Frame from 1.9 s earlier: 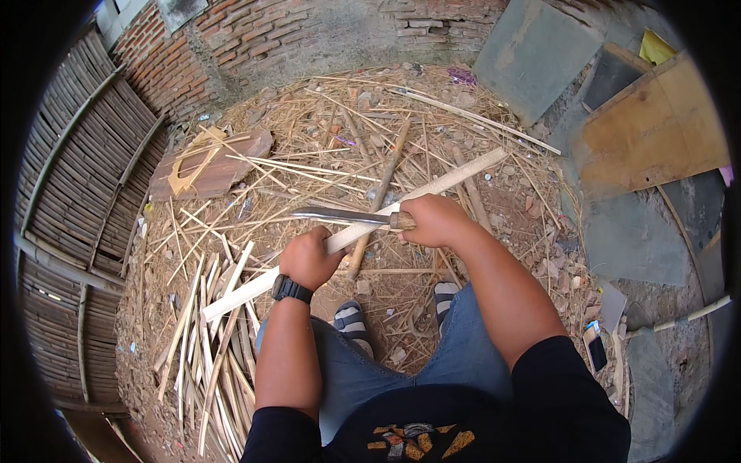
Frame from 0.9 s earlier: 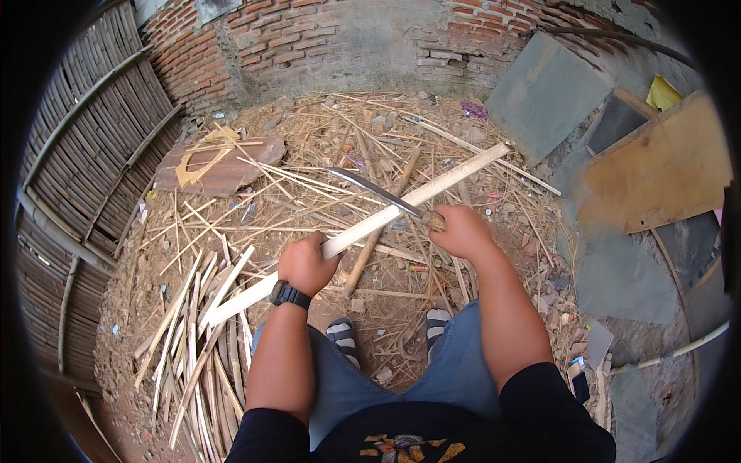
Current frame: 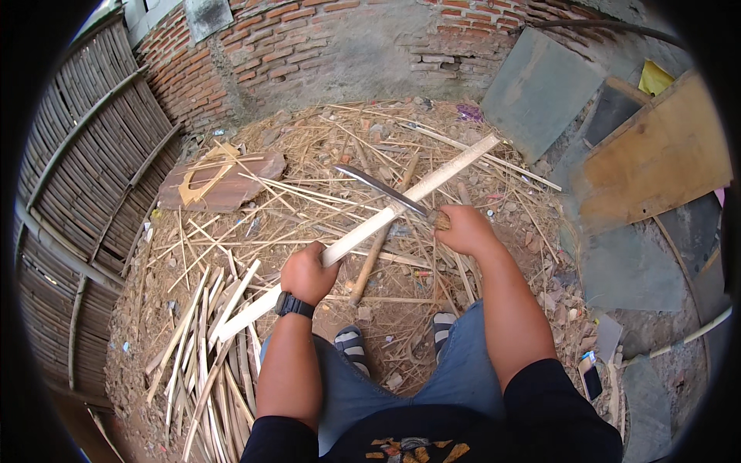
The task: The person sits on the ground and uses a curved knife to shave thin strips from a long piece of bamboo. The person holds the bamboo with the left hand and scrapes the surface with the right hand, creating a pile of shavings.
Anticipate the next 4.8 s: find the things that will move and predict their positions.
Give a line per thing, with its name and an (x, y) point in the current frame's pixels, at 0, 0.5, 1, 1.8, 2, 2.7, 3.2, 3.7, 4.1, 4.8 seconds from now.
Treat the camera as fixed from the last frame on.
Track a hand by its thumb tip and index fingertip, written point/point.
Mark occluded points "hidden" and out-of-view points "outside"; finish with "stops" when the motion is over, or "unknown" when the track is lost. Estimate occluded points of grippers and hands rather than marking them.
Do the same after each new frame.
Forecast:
long flat bamboo strip: (357, 236) (360, 240) (361, 240) (362, 235) (362, 232) (365, 230) (371, 242) (371, 248) (370, 253) (370, 258)
curved knife with wooden handle: (394, 194) (383, 213) (380, 211) (367, 222) (384, 201) (389, 196) (374, 224) (371, 230) (368, 237) (364, 246)
left hand: (341, 261)/(325, 258) (345, 264)/(328, 261) (346, 264)/(328, 261) (341, 262)/(325, 259) (339, 261)/(325, 259) (342, 259)/(327, 256) (350, 266)/(333, 262) (355, 270)/(336, 266) (358, 272)/(338, 267) (362, 276)/(342, 269)
right hand: (434, 236)/(441, 221) (429, 247)/(432, 228) (427, 245)/(437, 229) (427, 247)/(432, 232) (436, 237)/(441, 221) (435, 237)/(440, 219) (425, 251)/(428, 231) (422, 255)/(424, 240) (419, 261)/(418, 242) (414, 267)/(416, 249)

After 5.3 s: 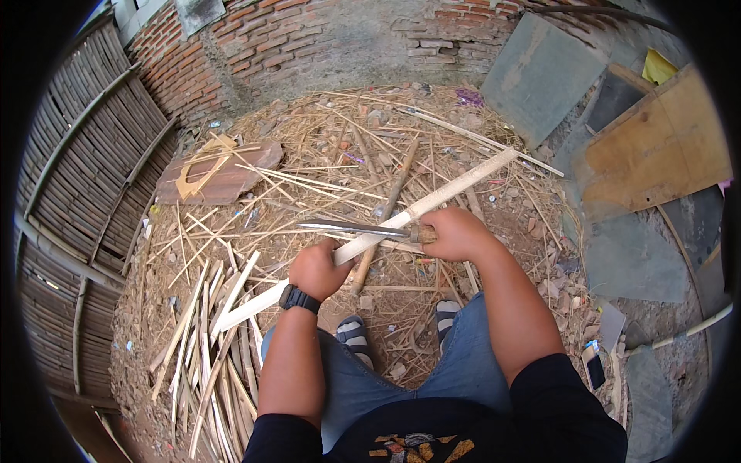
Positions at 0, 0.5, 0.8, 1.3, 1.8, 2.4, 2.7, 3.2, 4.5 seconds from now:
long flat bamboo strip: (369, 240) (350, 237) (351, 212) (364, 210) (360, 212) (361, 212) (363, 220) (362, 217) (361, 238)
curved knife with wooden handle: (367, 229) (397, 182) (367, 208) (382, 183) (382, 185) (383, 184) (367, 213) (392, 184) (358, 234)
left hand: (357, 261)/(337, 252) (346, 255)/(323, 254) (331, 244)/(312, 249) (336, 246)/(321, 248) (332, 250)/(320, 246) (334, 248)/(321, 247) (336, 250)/(324, 248) (337, 249)/(323, 250) (350, 257)/(329, 254)
right hand: (427, 251)/(427, 232) (447, 222)/(452, 206) (433, 227)/(436, 212) (437, 220)/(439, 200) (435, 226)/(438, 209) (432, 224)/(436, 205) (425, 241)/(428, 223) (433, 226)/(437, 204) (414, 255)/(416, 238)

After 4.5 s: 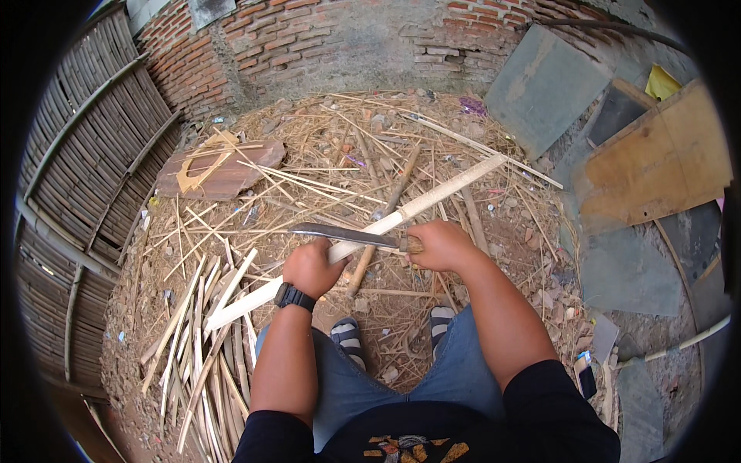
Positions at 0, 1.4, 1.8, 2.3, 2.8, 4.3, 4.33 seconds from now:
long flat bamboo strip: (360, 241) (356, 215) (355, 218) (354, 213) (352, 207) (352, 213) (353, 215)
curved knife with wooden handle: (357, 236) (394, 173) (413, 162) (414, 160) (407, 162) (403, 163) (411, 159)
left hand: (348, 258)/(327, 255) (335, 245)/(315, 248) (335, 247)/(317, 249) (329, 246)/(313, 246) (322, 243)/(306, 244) (325, 247)/(313, 247) (326, 247)/(313, 247)
right hand: (412, 260)/(414, 242) (433, 224)/(440, 205) (443, 216)/(450, 203) (440, 217)/(444, 204) (437, 217)/(444, 196) (437, 214)/(445, 198) (440, 209)/(450, 195)

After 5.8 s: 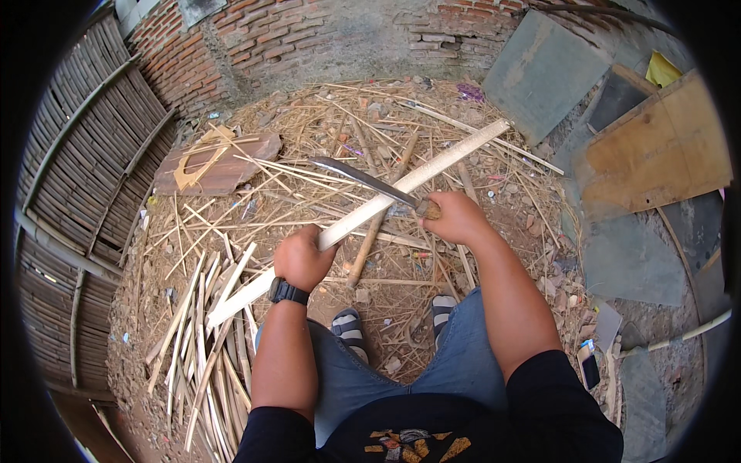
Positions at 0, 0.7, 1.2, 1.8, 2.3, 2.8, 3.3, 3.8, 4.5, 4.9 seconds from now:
curved knife with wooden handle: (377, 184) (377, 185) (373, 197) (369, 200) (368, 201) (367, 201) (367, 202) (367, 202) (366, 205) (368, 211)
right hand: (421, 225)/(430, 200) (423, 225)/(428, 200) (420, 232)/(423, 208) (417, 234)/(419, 211) (416, 234)/(419, 211) (416, 235)/(418, 211) (415, 236)/(418, 213) (415, 235)/(418, 213) (412, 238)/(415, 215) (422, 240)/(423, 219)

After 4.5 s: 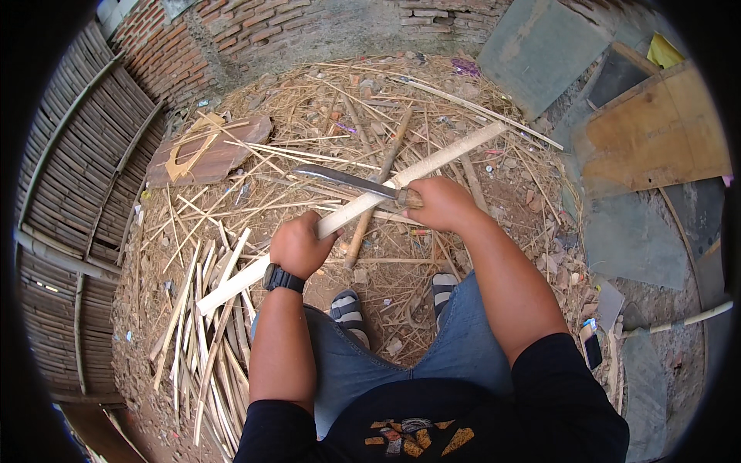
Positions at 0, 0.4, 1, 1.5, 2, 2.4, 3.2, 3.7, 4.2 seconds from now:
long flat bamboo strip: (348, 212) (352, 212) (346, 193) (353, 195) (355, 189) (353, 201) stops
curved knife with wooden handle: (359, 183) (362, 190) (375, 150) (389, 144) (408, 126) (349, 185) (374, 164) (369, 168) (379, 163)
left hand: (339, 232)/(316, 231) (338, 232)/(315, 229) (327, 224)/(308, 224) (324, 223)/(312, 222) (322, 223)/(310, 219) (331, 226)/(315, 223) stops
right hand: (408, 216)/(411, 192) (419, 218)/(420, 196) (428, 195)/(433, 179) (432, 191)/(438, 172) (440, 179)/(449, 165) (410, 213)/(409, 189) (420, 202)/(426, 179) (419, 205)/(421, 182) (430, 201)/(433, 179)

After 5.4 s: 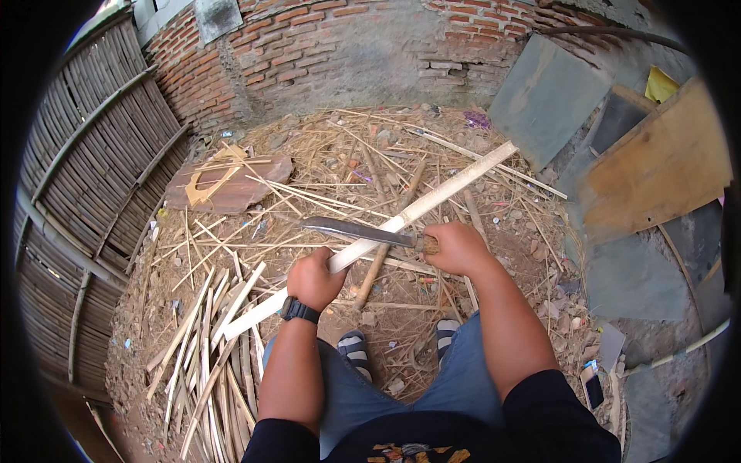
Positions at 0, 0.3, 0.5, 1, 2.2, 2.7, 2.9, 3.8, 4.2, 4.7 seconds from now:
long flat bamboo strip: (370, 243) (373, 240) (369, 250) (373, 249) (374, 257) (374, 258) (370, 253) (369, 242) stops
curved knife with wooden handle: (370, 233) (402, 200) (384, 222) (383, 221) (374, 236) (386, 225) (401, 209) (389, 209) stops
left hand: (344, 267)/(332, 261) (346, 267)/(333, 262) (350, 270)/(333, 268) (353, 272)/(337, 267) (363, 276)/(343, 271) (362, 278)/(342, 272) (354, 274)/(335, 271) (350, 267)/(331, 265) stops
right hand: (427, 260)/(429, 240) (444, 241)/(451, 225) (433, 252)/(436, 231) (431, 255)/(435, 236) (426, 263)/(429, 249) (432, 255)/(438, 237) (444, 244)/(452, 228) (430, 247)/(441, 232) stops

